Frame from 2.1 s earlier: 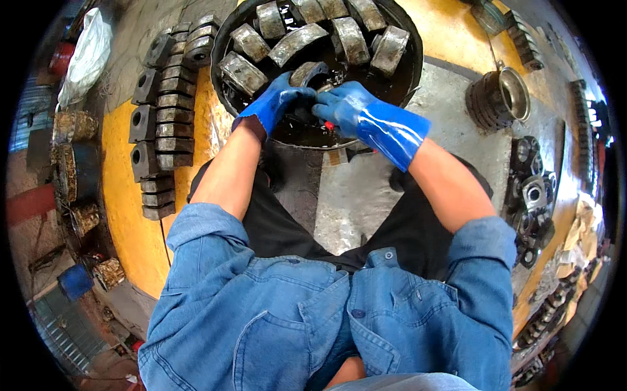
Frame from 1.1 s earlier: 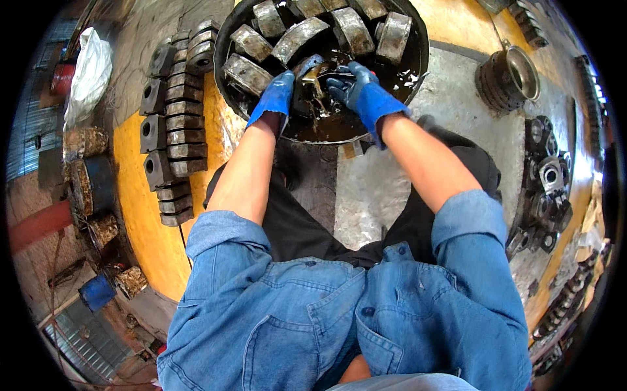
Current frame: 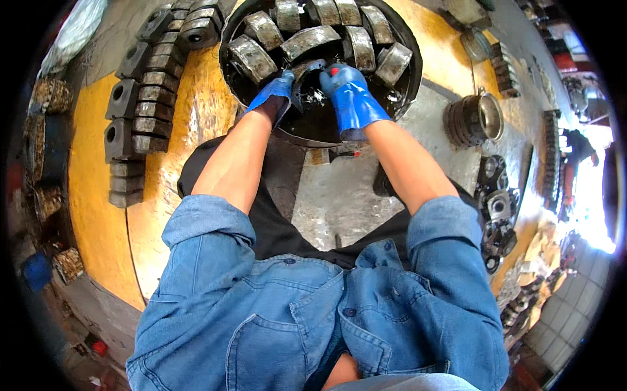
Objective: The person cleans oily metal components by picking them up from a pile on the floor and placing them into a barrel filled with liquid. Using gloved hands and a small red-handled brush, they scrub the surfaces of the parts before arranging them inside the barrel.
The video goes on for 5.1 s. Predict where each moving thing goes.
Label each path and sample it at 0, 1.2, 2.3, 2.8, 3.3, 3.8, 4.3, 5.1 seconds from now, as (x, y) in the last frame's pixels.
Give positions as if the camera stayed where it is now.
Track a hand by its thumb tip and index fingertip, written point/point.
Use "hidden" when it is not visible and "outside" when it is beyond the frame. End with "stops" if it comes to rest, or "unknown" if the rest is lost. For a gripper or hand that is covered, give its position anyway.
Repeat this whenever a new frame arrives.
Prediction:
red-handled brush: (331, 75) (326, 108) (381, 89) (373, 33) (362, 66) (327, 52) (340, 26) (331, 48)
curved metal bearing cap: (303, 71) (312, 74) (329, 77) (338, 87) (332, 86) (329, 85) (329, 87) (324, 85)
left hand: (293, 72)/(295, 83) (298, 83)/(302, 86) (324, 99)/(316, 82) (319, 101)/(324, 75) (317, 107)/(316, 83) (328, 111)/(326, 93) (331, 113)/(331, 94) (335, 113)/(337, 98)
right hand: (322, 78)/(329, 78) (326, 115)/(322, 108) (376, 80)/(378, 78) (368, 37)/(367, 29) (365, 70)/(359, 62) (325, 53)/(327, 52) (334, 12)/(337, 16) (322, 46)/(332, 44)

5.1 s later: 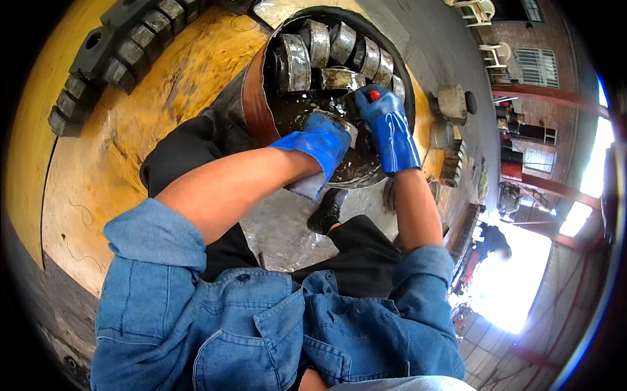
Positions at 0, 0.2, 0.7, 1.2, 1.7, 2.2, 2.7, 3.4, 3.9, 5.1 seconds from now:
red-handled brush: (361, 97) (343, 96) (330, 80) (318, 27) (313, 84) (293, 109) (315, 41) (296, 93) (352, 15) (353, 93)
curved metal bearing cap: (336, 124) (335, 123) (333, 122) (335, 123) (334, 121) (333, 122) (332, 122) (320, 119) (327, 121) hidden
left hand: (333, 154)/(338, 141) (334, 151)/(339, 139) (337, 153)/(341, 145) (340, 156)/(345, 150) (338, 151)/(342, 144) (344, 155)/(348, 150) (339, 157)/(339, 153) (350, 147)/(349, 138) (342, 158)/(340, 153) (337, 139)/(336, 136)
right hand: (356, 91)/(361, 93) (341, 99)/(343, 99) (343, 88)/(336, 82) (318, 27)/(311, 19) (319, 94)/(311, 83) (296, 112)/(291, 105) (314, 35)/(315, 38) (294, 82)/(298, 85) (362, 5)/(356, 9) (353, 93)/(353, 95)

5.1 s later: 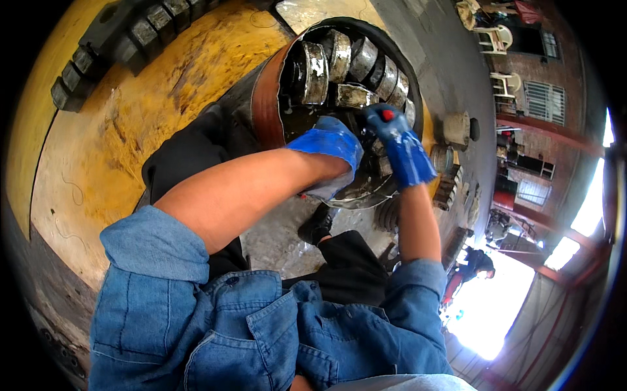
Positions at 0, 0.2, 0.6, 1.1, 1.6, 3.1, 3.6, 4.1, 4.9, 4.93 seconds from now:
red-handled brush: (368, 114) (357, 123) (362, 77) (369, 31) (386, 42) (393, 84) (397, 57) (387, 51) (378, 128) (376, 130)
left hand: (347, 162)/(345, 158) (345, 162)/(346, 157) (345, 169)/(344, 166) (349, 172)/(352, 166) (355, 175)/(361, 165) (354, 168)/(355, 162) (360, 165)/(360, 159) stops
right hand: (368, 115)/(367, 116) (348, 124)/(348, 121) (376, 82)/(368, 73) (376, 30)/(372, 25) (390, 41)/(389, 36) (402, 86)/(397, 77) (405, 54)/(400, 49) (391, 53)/(389, 47) (366, 124)/(368, 123) (365, 126)/(367, 125)

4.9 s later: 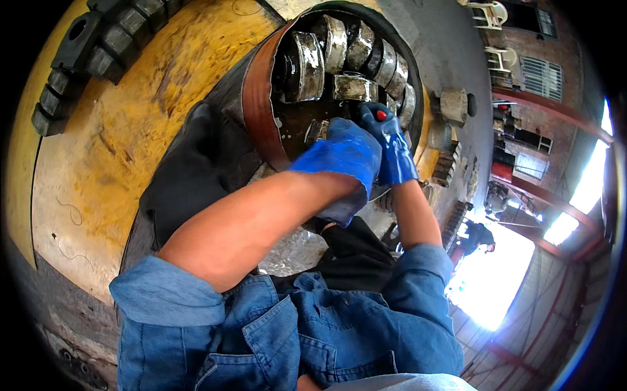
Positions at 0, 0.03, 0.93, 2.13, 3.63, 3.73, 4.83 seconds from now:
red-handled brush: (372, 114) (371, 116) (408, 40) (397, 44) (422, 75) (414, 81) (379, 121)
right hand: (360, 112)/(361, 110) (359, 112)/(360, 111) (428, 34)/(421, 33) (395, 33)/(396, 36) (433, 75)/(428, 75) (427, 80)/(422, 80) (394, 114)/(386, 115)

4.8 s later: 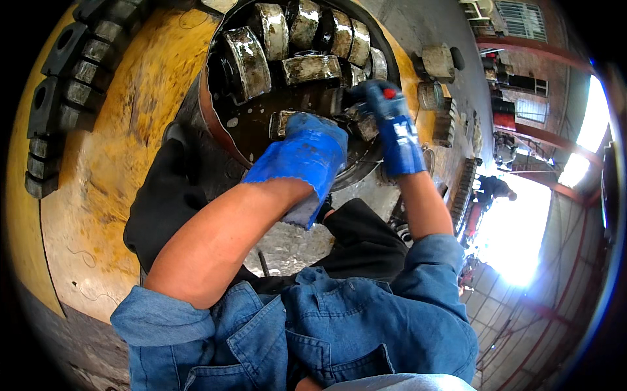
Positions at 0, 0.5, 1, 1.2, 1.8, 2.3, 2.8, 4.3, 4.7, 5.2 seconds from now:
red-handled brush: (351, 98) (361, 94) (402, 48) (399, 52) (405, 73) (391, 75) (340, 110) (401, 107) (364, 141) (352, 133)
curved metal bearing cap: (297, 123) (300, 124) (304, 125) (305, 125) (307, 124) (305, 123) (306, 124) (318, 127) (315, 125) (309, 123)
left hand: (329, 150)/(328, 144) (324, 154)/(330, 144) (326, 154)/(330, 147) (324, 154)/(332, 144) (320, 157)/(328, 141) (317, 151)/(330, 140) (324, 154)/(330, 141) (320, 145)/(321, 137) (309, 143)/(311, 133) (303, 142)/(302, 131)
right hand: (365, 86)/(358, 89) (366, 81)/(362, 87) (407, 41)/(407, 41) (402, 44)/(399, 46) (403, 67)/(404, 65) (388, 78)/(387, 73) (345, 116)/(343, 107) (419, 103)/(406, 105) (371, 134)/(370, 133) (357, 132)/(355, 129)

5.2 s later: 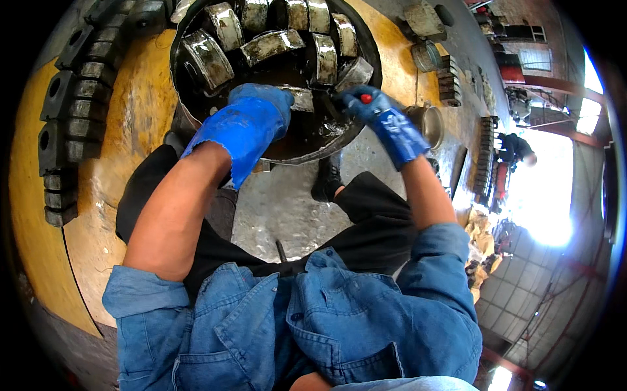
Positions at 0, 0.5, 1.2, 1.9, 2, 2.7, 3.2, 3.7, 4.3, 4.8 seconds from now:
red-handled brush: (339, 102) (388, 70) (377, 78) (333, 121) (316, 118) (317, 92) (318, 72) (308, 80) (324, 44) (328, 44)
left hand: (279, 114)/(281, 106) (286, 112)/(289, 105) (284, 109)/(279, 106) (324, 143)/(321, 137) (322, 129)/(327, 133) (298, 112)/(303, 101) (325, 73)/(323, 80) (312, 81)/(304, 89) (328, 47)/(313, 54) (328, 52)/(314, 54)
right hand: (343, 99)/(342, 97) (397, 64)/(391, 61) (378, 80)/(377, 75) (333, 117)/(333, 112) (318, 116)/(319, 108) (327, 143)/(329, 123) (395, 95)/(390, 84) (391, 109)/(385, 108) (390, 113)/(387, 107) (385, 114)/(381, 107)

